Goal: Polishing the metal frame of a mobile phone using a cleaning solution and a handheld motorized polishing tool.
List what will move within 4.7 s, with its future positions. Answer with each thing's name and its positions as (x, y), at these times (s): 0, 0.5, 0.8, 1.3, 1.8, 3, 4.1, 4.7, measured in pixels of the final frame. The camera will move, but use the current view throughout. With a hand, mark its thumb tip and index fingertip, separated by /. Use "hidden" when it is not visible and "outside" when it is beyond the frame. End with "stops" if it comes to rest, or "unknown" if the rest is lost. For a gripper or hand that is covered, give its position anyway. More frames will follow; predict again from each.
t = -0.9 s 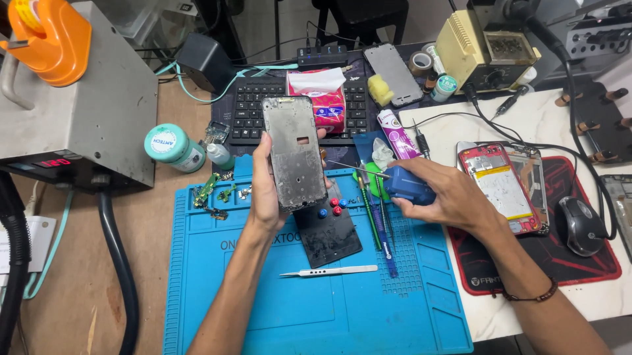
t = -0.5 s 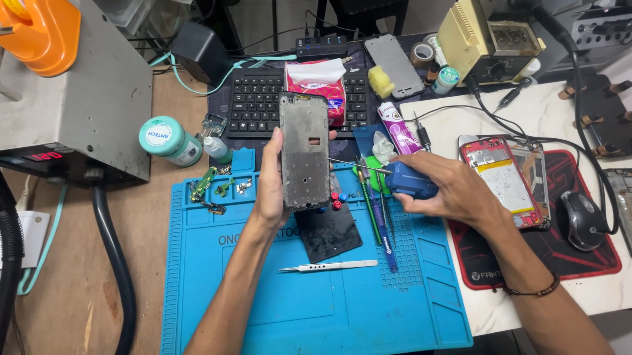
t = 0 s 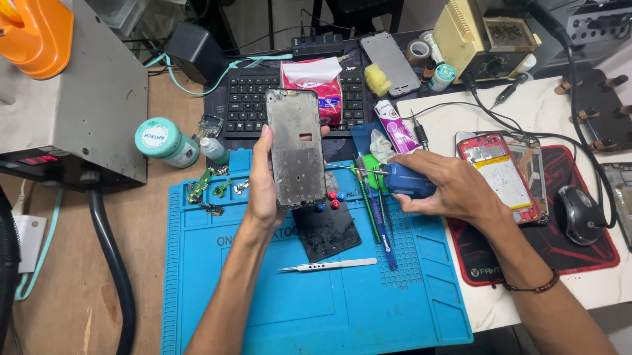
gray metal phone frame: (296, 148) (299, 150) (297, 149) (297, 148) (295, 148) (284, 143) (316, 162) (323, 166)
left hand: (271, 128)/(308, 114) (274, 129)/(313, 118) (273, 127)/(313, 118) (272, 125)/(312, 115) (267, 124)/(310, 116) (254, 125)/(296, 107) (308, 148)/(342, 144) (324, 154)/(342, 137)
right hand: (393, 198)/(391, 161) (391, 201)/(390, 162) (390, 201)/(387, 164) (392, 204)/(388, 167) (393, 203)/(388, 165) (397, 205)/(391, 166) (398, 188)/(399, 153) (404, 191)/(403, 153)

